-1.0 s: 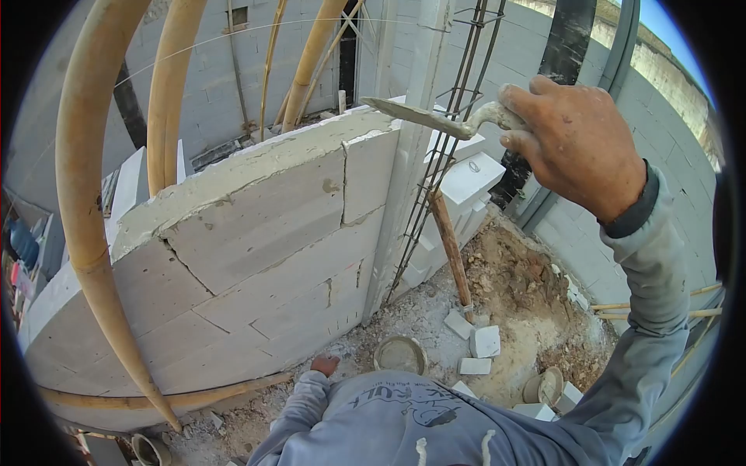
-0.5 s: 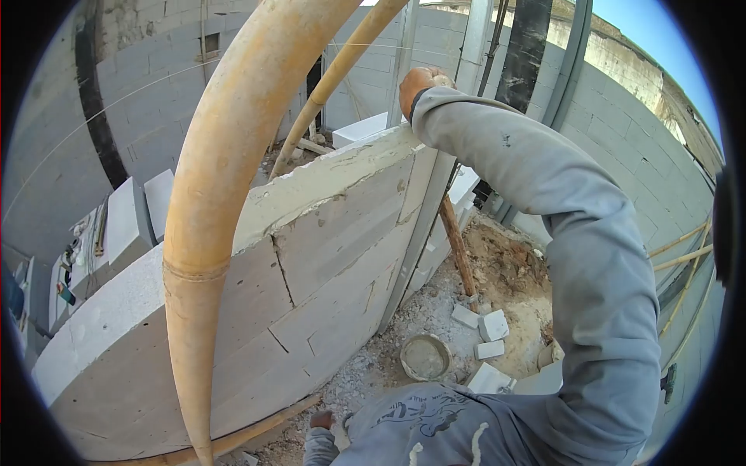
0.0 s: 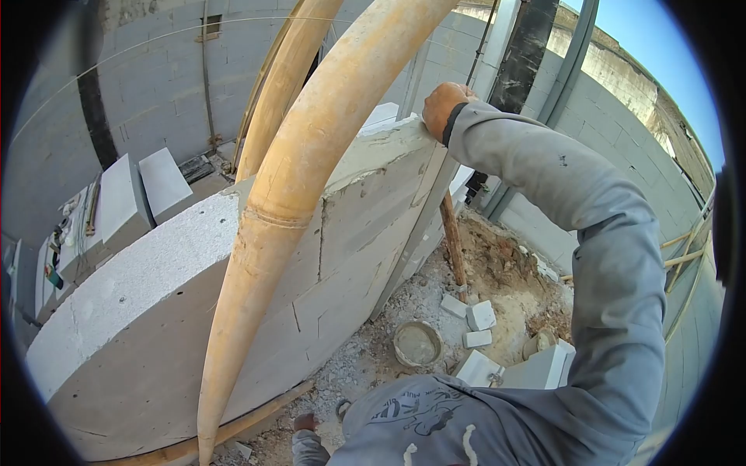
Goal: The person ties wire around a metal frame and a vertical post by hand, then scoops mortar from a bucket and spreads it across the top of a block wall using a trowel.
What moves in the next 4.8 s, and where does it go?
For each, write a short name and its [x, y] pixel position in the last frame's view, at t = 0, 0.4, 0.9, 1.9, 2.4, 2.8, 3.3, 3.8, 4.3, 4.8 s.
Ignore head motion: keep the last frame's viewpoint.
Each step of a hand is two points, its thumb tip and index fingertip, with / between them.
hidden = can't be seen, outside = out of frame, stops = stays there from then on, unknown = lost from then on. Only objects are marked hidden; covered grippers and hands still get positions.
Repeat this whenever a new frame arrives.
metal trowel with wooden handle: [494, 134] [476, 137] [452, 149] [439, 127] [374, 114] [399, 118] [378, 124] [424, 97] [441, 113] [405, 96]
left hand: [317, 421]/[313, 420] [322, 399]/[322, 399] [305, 405]/[308, 408] [308, 411]/[307, 412] [324, 418]/[319, 415] [306, 409]/[309, 410] [310, 415]/[308, 416] [306, 418]/[304, 416] [302, 400]/[305, 402] [313, 427]/[309, 425]
right hand: [451, 122]/[454, 119] [522, 146]/[525, 140] [481, 188]/[482, 172] [490, 130]/[477, 119] [405, 101]/[396, 98] [449, 103]/[434, 94] [418, 103]/[411, 100] [460, 97]/[478, 105] [473, 112]/[486, 129] [418, 90]/[437, 101]

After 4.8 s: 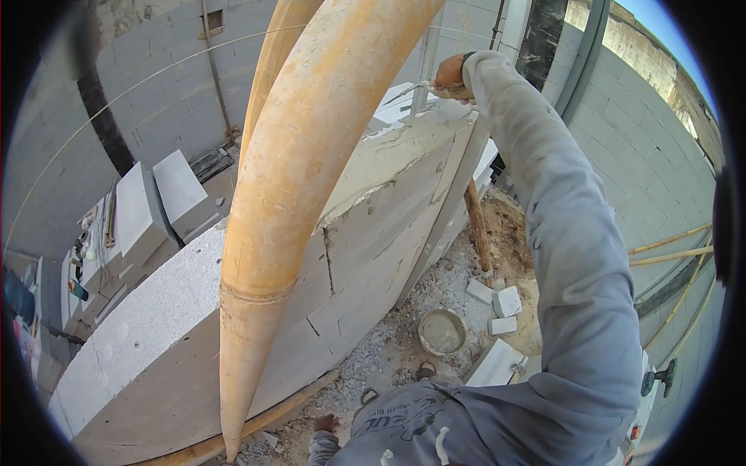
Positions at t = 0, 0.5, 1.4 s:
metal trowel with wooden handle: [415, 89] [501, 144] [466, 324]
left hand: [335, 421]/[332, 418] [329, 397]/[331, 399] [417, 342]/[409, 348]
right hand: [429, 80]/[452, 91] [534, 168]/[530, 182] [462, 339]/[463, 346]

